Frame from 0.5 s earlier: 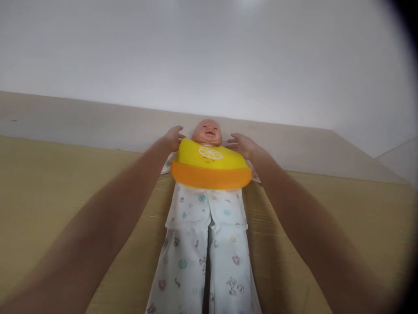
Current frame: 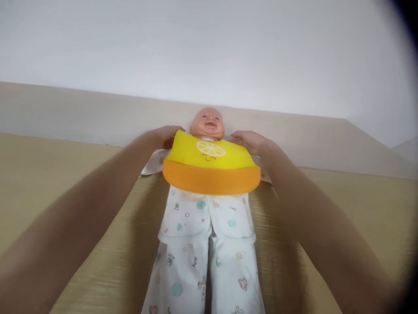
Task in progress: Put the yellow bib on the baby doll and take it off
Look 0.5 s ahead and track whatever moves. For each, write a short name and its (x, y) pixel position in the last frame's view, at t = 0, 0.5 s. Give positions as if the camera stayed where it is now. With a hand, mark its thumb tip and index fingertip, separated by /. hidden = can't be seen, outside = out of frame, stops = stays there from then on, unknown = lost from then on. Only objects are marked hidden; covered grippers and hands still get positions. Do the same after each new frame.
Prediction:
right hand: (230, 135)/(227, 139) (220, 134)/(214, 136)

